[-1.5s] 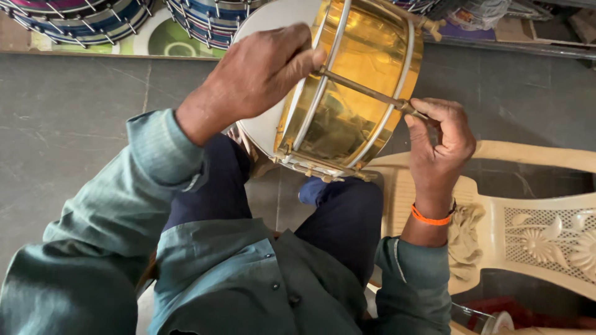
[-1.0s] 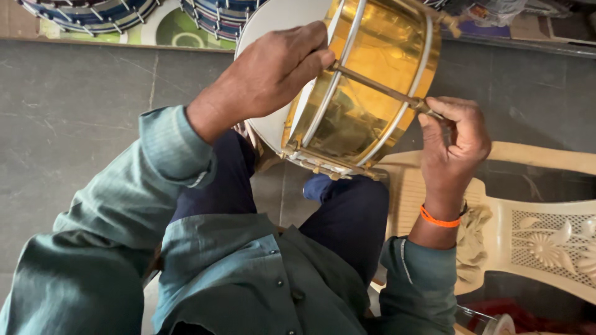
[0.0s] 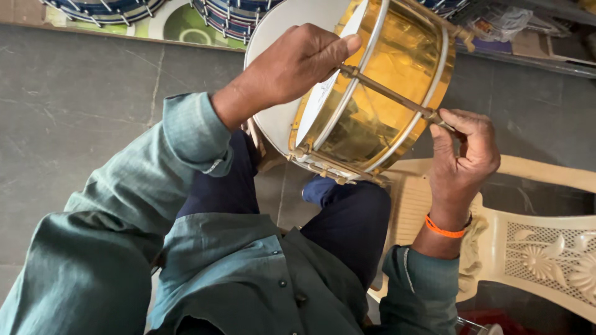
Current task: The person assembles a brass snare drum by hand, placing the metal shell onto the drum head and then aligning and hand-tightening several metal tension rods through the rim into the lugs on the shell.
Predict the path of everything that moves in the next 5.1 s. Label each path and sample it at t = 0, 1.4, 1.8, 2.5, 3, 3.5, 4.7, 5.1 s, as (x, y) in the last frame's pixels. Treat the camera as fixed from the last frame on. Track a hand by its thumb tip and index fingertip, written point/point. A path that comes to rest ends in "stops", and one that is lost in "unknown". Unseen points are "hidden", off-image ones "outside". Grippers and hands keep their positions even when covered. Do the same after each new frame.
brass snare drum: (374, 88) (371, 89) (372, 91) (371, 88) (372, 92) (369, 88) (382, 123) (337, 108)
brass tension rod: (387, 91) (392, 89) (390, 90) (388, 90) (387, 90) (380, 87) hidden (418, 236)
brass wing nut: (446, 123) (449, 121) (445, 120) (442, 119) (447, 124) (459, 124) hidden hidden
brass tension rod: (337, 167) (335, 162) (335, 161) (332, 160) (334, 164) (334, 160) (369, 174) (326, 167)
brass wing nut: (382, 181) (380, 177) (377, 176) (376, 175) (378, 179) (375, 176) hidden (368, 186)
left hand: (351, 47)/(322, 71) (346, 57)/(329, 54) (350, 55)/(328, 57) (351, 41)/(325, 60) (352, 38)/(318, 65) (351, 37)/(327, 62) (358, 182)/(341, 166) (300, 122)/(289, 115)
right hand: (433, 124)/(445, 121) (435, 120)/(447, 119) (434, 122)/(448, 120) (453, 118)/(449, 113) (436, 122)/(452, 114) (458, 126)/(465, 118) (364, 206)/(370, 190) (431, 221)/(424, 219)

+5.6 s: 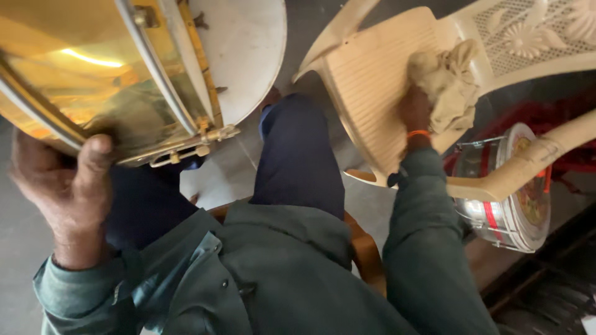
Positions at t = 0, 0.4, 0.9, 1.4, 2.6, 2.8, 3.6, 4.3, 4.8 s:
brass snare drum: (98, 74) (113, 83) (138, 69) (63, 89) (1, 107) (4, 101) outside (5, 111) (4, 110)
brass tension rod: (377, 100) (389, 89) hidden hidden hidden hidden hidden hidden hidden
brass tension rod: (163, 151) (96, 121) (107, 8) (7, 39) outside outside outside outside outside
brass wing nut: (227, 132) (183, 98) outside (134, 5) (130, 3) (40, 29) (26, 46) (33, 47) (34, 47)
crumpled beige cloth: (447, 86) (445, 89) (344, 148) stops
left hand: (92, 145)/(69, 121) (56, 117)/(55, 110) outside outside outside (17, 159)/outside (16, 159)/outside (25, 163)/outside (28, 160)/outside
right hand: (402, 83)/(409, 74) (404, 100)/(416, 83) (274, 82)/(271, 54) (144, 30)/outside outside/(169, 25) (135, 125)/(149, 64) (176, 101)/(117, 111) (196, 103)/(118, 101) (212, 95)/(145, 47)

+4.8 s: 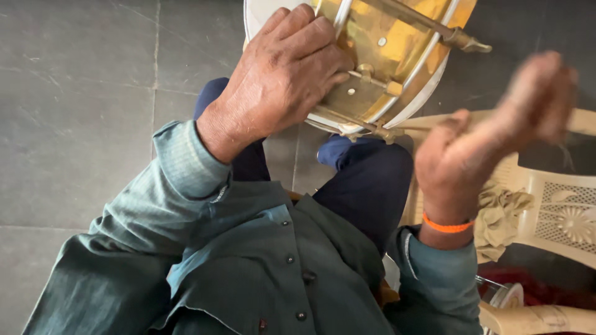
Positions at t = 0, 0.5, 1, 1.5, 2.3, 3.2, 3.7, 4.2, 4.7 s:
brass snare drum: (382, 51) (382, 51) (383, 53) (384, 49) (385, 50) (383, 33) stops
brass tension rod: (410, 16) (410, 15) (410, 16) (409, 12) (409, 11) outside outside (400, 1) (405, 5)
brass wing nut: (476, 46) (476, 45) (477, 47) (478, 46) (475, 43) (484, 37) (481, 36) (475, 38) (479, 46)
left hand: (338, 83)/(342, 62) (338, 80)/(346, 58) (339, 81)/(348, 60) (335, 79)/(348, 57) (337, 79)/(347, 59) (338, 35)/outside (342, 32)/outside (344, 37)/outside (345, 39)/outside
right hand: (468, 126)/(487, 79) (475, 125)/(501, 79) (436, 120)/(424, 98) (442, 126)/(422, 96) (456, 109)/(434, 70) (523, 18)/(483, 51) (523, 22)/(482, 46) (501, 37)/(477, 57) (485, 64)/(461, 74)

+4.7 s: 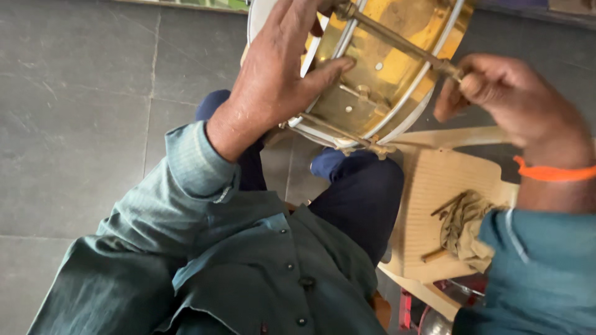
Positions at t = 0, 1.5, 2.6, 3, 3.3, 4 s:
brass snare drum: (377, 65) (384, 41) (376, 50) (365, 54) (374, 54) (373, 60)
brass tension rod: (396, 40) (392, 44) (379, 41) (373, 42) (377, 40) (378, 40)
brass wing nut: (459, 74) (454, 77) (443, 74) (437, 74) (443, 74) (449, 74)
left hand: (343, 67)/outside (346, 73)/outside (329, 61)/outside (323, 63)/(322, 7) (328, 63)/(329, 1) (329, 63)/(331, 2)
right hand: (464, 90)/(444, 98) (467, 82)/(461, 108) (469, 67)/(445, 112) (422, 95)/(429, 104) (434, 99)/(450, 89) (442, 87)/(441, 95)

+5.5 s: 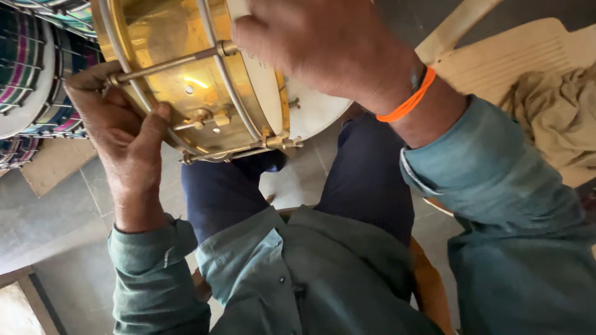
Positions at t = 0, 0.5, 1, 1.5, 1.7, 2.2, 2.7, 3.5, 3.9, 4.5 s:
brass snare drum: (191, 74) (194, 79) (195, 84) (201, 84) (203, 89) (209, 87) (205, 87) (206, 79) (201, 70) (212, 66)
brass tension rod: (168, 65) (170, 64) (180, 58) (183, 58) (183, 56) (193, 51) (188, 52) (197, 44) (200, 37) (193, 39)
brass wing nut: hidden hidden (258, 32) (251, 36) (252, 33) (258, 29) (251, 30) (276, 17) (276, 12) (253, 22)
left hand: (163, 110)/(115, 78) (165, 108)/(118, 77) (172, 103)/(119, 67) (177, 102)/(108, 53) (178, 104)/(117, 59) (185, 108)/(129, 67) (184, 106)/(129, 67) (151, 80)/(140, 77) (157, 75)/(135, 58) (159, 63)/(147, 68)
right hand: (252, 51)/(256, 29) (256, 47)/(244, 31) (326, 78)/(297, 49) (318, 72)/(306, 86) (336, 73)/(317, 33) (344, 75)/(339, 28) (331, 75)/(331, 28) (281, 13)/(284, 7) (280, 14)/(288, 3) (242, 15)/outside

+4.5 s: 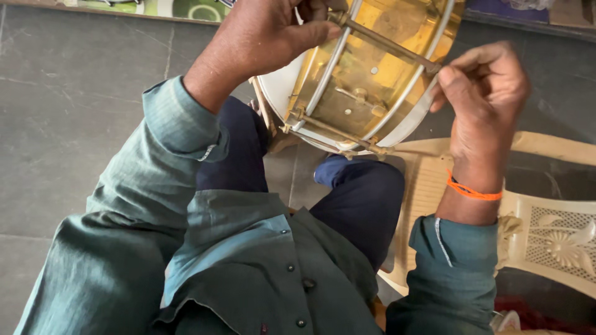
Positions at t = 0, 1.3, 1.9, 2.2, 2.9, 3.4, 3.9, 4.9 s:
brass snare drum: (372, 70) (375, 72) (375, 71) (373, 72) (371, 59) (360, 53) (369, 64) (369, 72)
brass wing nut: (444, 73) (445, 73) (451, 77) (446, 72) (458, 74) (465, 74) (464, 79) (450, 81)
left hand: (333, 32)/(315, 25) (335, 31)/(319, 22) (334, 30)/(320, 30) (333, 27)/(323, 29) (348, 52)/(345, 11) (362, 52)/(353, 4) (350, 55)/(342, 18) (333, 36)/(318, 35)
right hand: (445, 65)/(461, 62) (445, 68)/(461, 65) (454, 72)/(464, 76) (454, 65)/(456, 75) (460, 72)/(478, 65) (473, 74)/(484, 61) (445, 88)/(474, 70) (443, 75)/(456, 79)

